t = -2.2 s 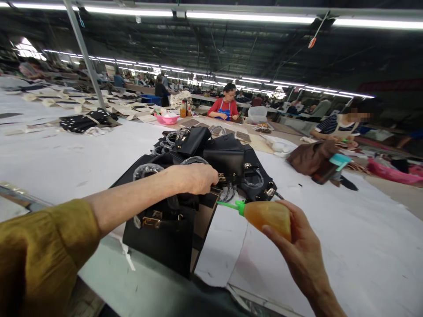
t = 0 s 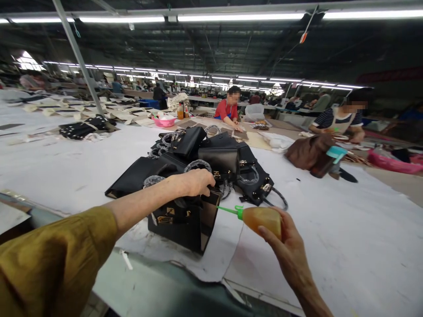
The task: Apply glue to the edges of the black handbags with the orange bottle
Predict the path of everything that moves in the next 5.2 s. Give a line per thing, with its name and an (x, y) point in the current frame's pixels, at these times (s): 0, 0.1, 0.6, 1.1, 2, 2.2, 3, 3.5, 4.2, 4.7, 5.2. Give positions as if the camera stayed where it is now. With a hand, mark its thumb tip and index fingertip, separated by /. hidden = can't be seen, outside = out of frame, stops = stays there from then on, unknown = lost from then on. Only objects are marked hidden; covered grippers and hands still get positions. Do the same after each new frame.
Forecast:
orange glue bottle with green nozzle: (262, 220) (259, 219) (260, 216) (252, 227) (242, 243) (244, 242) (241, 253) (241, 257) (242, 262) (242, 273) (239, 282)
black handbag with tan side panel: (183, 217) (184, 218) (185, 218) (186, 219) (177, 231) (175, 224) (164, 242) (161, 248) (160, 253) stops
left hand: (207, 195)/(207, 195) (208, 196)/(208, 195) (209, 198)/(211, 195) (210, 199)/(213, 196) (205, 219)/(211, 211) (201, 219)/(205, 213) (195, 230)/(197, 231) (190, 236)/(193, 239) (191, 238)/(192, 242) stops
right hand: (260, 223)/(269, 208) (257, 223)/(268, 207) (255, 224)/(268, 205) (246, 233)/(256, 215) (237, 249)/(245, 231) (238, 246)/(247, 230) (239, 253)/(246, 242) (239, 254)/(243, 247) (243, 254)/(242, 254) (242, 265)/(241, 262) (240, 275)/(237, 269)

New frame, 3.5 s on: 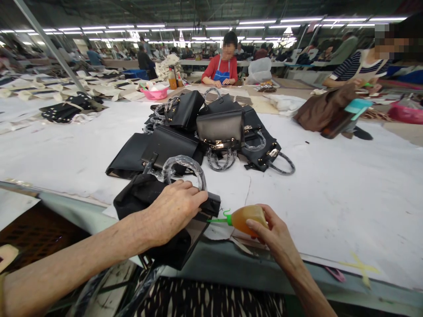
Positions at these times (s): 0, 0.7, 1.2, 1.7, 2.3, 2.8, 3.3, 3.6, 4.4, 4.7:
orange glue bottle with green nozzle: (249, 219) (250, 224) (250, 234) (248, 242) (248, 254) (248, 259) (255, 258) (249, 241) (248, 228) (242, 227)
black handbag with tan side panel: (165, 220) (165, 224) (164, 226) (163, 226) (164, 225) (163, 225) (164, 225) (164, 224) (169, 210) (170, 206)
left hand: (195, 206)/(198, 208) (196, 208)/(197, 212) (195, 209)/(196, 213) (194, 209)/(195, 212) (196, 208)/(196, 210) (195, 209)/(196, 210) (196, 209)/(196, 212) (197, 210)/(197, 213) (197, 197)/(199, 197) (199, 193)/(201, 192)
right hand: (247, 217)/(250, 211) (251, 218)/(250, 217) (251, 228)/(249, 224) (249, 237)/(245, 231) (252, 243)/(242, 243) (251, 245)/(239, 248) (254, 258)/(257, 241) (245, 242)/(252, 227) (242, 232)/(251, 214) (240, 233)/(247, 214)

